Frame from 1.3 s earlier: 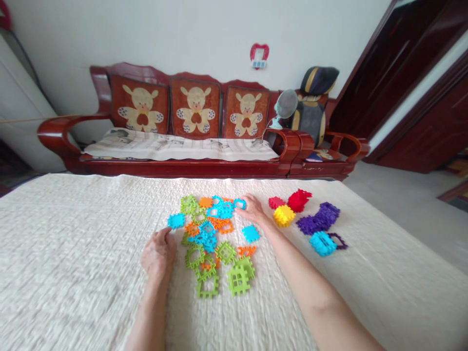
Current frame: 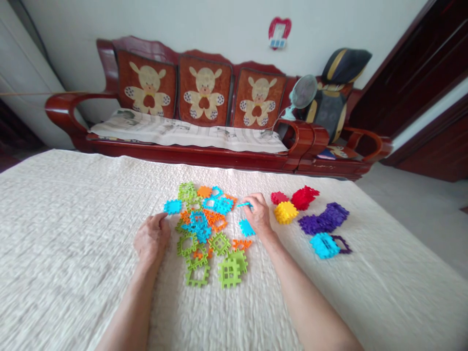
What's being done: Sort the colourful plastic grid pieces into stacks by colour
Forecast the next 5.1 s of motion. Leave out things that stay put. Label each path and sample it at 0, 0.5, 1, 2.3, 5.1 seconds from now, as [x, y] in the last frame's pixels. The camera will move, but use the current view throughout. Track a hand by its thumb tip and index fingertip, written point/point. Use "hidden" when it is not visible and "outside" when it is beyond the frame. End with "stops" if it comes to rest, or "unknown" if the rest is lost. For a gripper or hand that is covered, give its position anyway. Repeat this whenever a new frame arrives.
blue open square frame piece: [244, 205] [240, 210] [244, 210] [241, 208] [323, 241]
right hand: [247, 205]/[242, 204] [246, 209]/[237, 207] [255, 211]/[241, 203] [245, 215]/[241, 204] [326, 250]/[332, 241]

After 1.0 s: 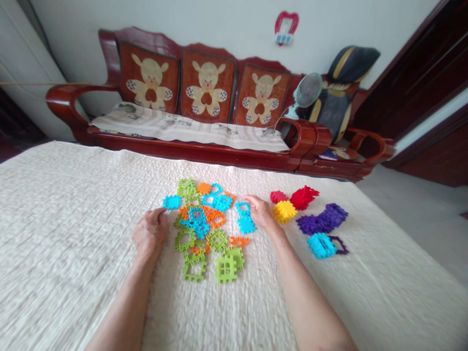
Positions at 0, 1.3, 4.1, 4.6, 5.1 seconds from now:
blue open square frame piece: [243, 208] [240, 206] [320, 240] stops
right hand: [253, 209]/[240, 200] [244, 213]/[240, 201] [323, 250]/[329, 240] [334, 254]/[333, 246] [282, 250]/[276, 242]

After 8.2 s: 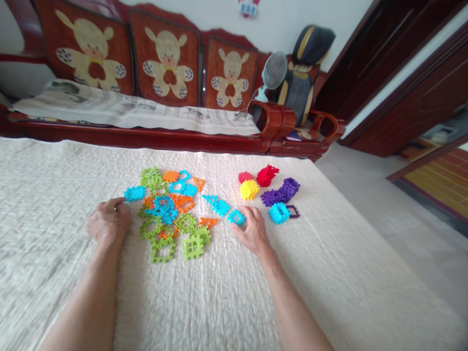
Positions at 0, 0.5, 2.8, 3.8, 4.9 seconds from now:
blue square piece with small window: [236, 217] [237, 218] [279, 210] stops
blue square piece with round hole: [184, 176] [184, 176] [184, 176] [184, 176] [245, 219]
right hand: [237, 224]/[238, 209] [233, 224]/[240, 209] [290, 212]/[294, 201] [201, 194]/[193, 190] [248, 226]/[238, 208]

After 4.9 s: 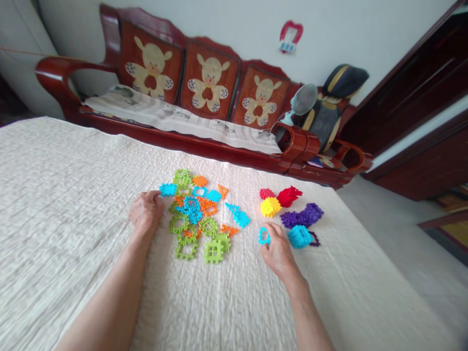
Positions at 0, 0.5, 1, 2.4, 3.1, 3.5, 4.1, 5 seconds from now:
blue square piece with round hole: [265, 235] [252, 236] [270, 227] [304, 232] stops
blue square piece with large hole: hidden hidden hidden hidden [192, 214] [192, 214] [194, 212] [205, 195]
right hand: [266, 243]/[259, 223] [258, 246]/[251, 225] [272, 238]/[271, 223] [301, 237]/[312, 228] [248, 240]/[245, 226] [243, 228]/[240, 222] [197, 212]/[192, 206] [215, 201]/[210, 195]

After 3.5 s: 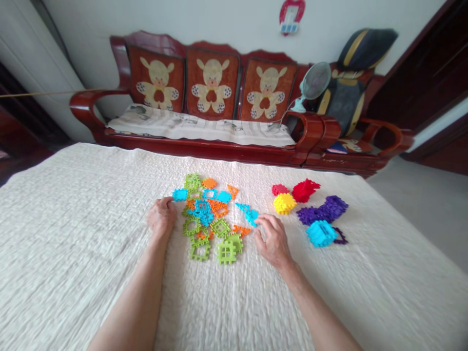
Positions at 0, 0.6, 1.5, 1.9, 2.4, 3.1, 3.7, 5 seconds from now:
blue square grid piece: [203, 208] [203, 208] [203, 208] [206, 216] [207, 213] [329, 233] [325, 230] [324, 231]
blue square piece with large hole: [205, 216] [207, 214] [216, 197] [211, 200] stops
right hand: [256, 228]/[251, 221] [208, 214]/[203, 209] [225, 202]/[220, 197] [215, 215]/[212, 212] [211, 221]/[207, 210] [318, 237]/[324, 225] [321, 234]/[327, 222] [251, 223]/[248, 216]

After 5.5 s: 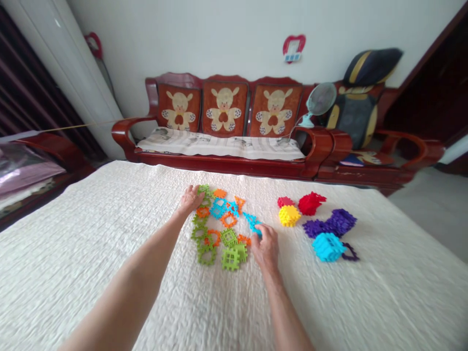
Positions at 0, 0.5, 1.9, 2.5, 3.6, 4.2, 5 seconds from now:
blue square piece with large hole: [218, 210] [218, 210] [229, 221] [228, 226] [246, 229] [333, 241] [331, 242]
green square grid piece: [204, 192] [209, 203] hidden [211, 217] stops
left hand: [202, 193]/[201, 187] [206, 209]/[207, 205] [223, 213]/[223, 211] [189, 216]/[192, 214] stops
right hand: [257, 233]/[254, 227] [257, 233]/[254, 226] [258, 231]/[255, 224] [241, 234]/[235, 223] [249, 244]/[249, 227] [336, 252]/[345, 242] [336, 252]/[349, 242]

